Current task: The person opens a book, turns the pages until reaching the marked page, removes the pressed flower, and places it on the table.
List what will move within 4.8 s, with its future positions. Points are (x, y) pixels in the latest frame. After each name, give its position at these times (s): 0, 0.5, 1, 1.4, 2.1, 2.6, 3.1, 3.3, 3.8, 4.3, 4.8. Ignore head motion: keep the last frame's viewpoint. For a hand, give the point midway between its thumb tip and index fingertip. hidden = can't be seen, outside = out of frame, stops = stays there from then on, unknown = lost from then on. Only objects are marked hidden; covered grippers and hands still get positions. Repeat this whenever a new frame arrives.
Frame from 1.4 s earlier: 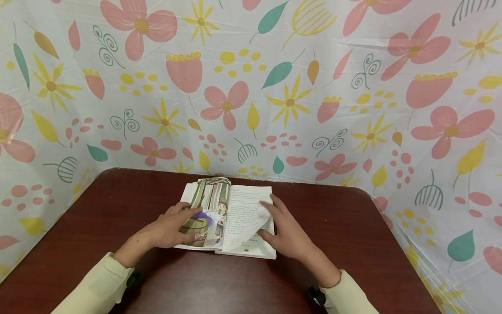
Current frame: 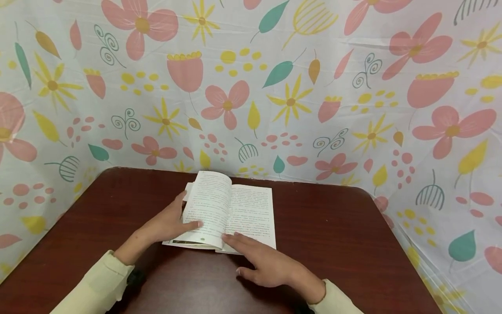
left hand: (203, 205) (208, 223) (208, 223) (208, 223) (208, 224) (209, 224) (209, 223) (209, 223) (209, 223) (208, 214) (199, 197)
right hand: (239, 253) (255, 247) (263, 243) (264, 245) (265, 243) (265, 240) (272, 240) (267, 242) (263, 237) (265, 213) (239, 240)

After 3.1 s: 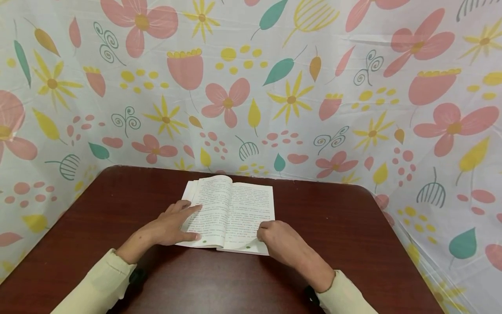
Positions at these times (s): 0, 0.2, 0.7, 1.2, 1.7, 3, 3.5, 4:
left hand: (209, 221) (210, 221) (210, 221) (209, 212) (200, 195) (210, 223) stops
right hand: (273, 238) (268, 240) (264, 235) (266, 211) (240, 239) (258, 247) (261, 241) (267, 209)

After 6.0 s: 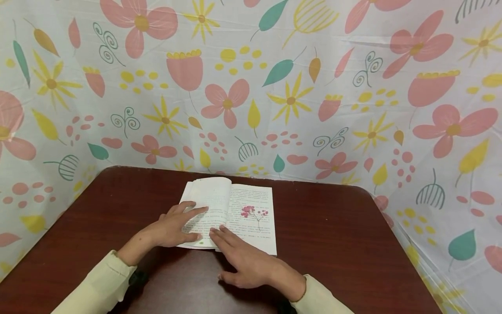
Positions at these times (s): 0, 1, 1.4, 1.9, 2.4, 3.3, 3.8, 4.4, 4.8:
pink pressed flower sprig: (253, 214) (252, 213) (252, 213) (256, 210) (268, 204) (290, 198) (299, 199) (302, 202) (302, 202)
right hand: (223, 253) (269, 229) (276, 229) (280, 228) (291, 221) (309, 216) (317, 215) stops

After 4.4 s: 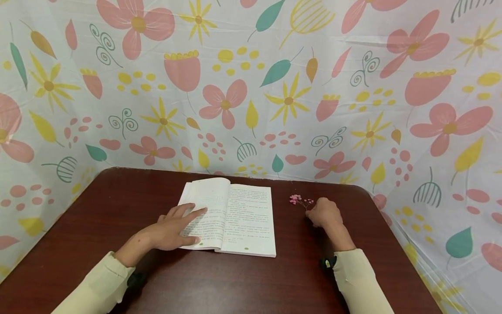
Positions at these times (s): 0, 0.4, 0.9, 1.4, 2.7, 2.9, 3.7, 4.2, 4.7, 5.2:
illustrated paperback book: (224, 217) (224, 217) (224, 217) (224, 217) (223, 216) (224, 214) (238, 213) (245, 214) (248, 218) (249, 219)
left hand: (211, 224) (211, 224) (211, 223) (211, 224) (193, 199) (190, 186) (208, 190) (231, 218) (238, 238) unknown
right hand: (319, 216) (317, 216) (298, 212) (281, 218) (280, 223) (280, 222) (283, 220) (283, 219) (279, 222) (278, 222)

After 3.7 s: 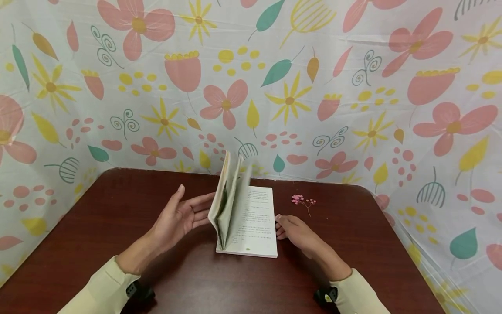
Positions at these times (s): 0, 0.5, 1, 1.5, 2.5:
illustrated paperback book: (239, 214) (246, 214) (249, 218) (250, 219) hidden
left hand: (209, 191) (232, 219) (239, 238) unknown

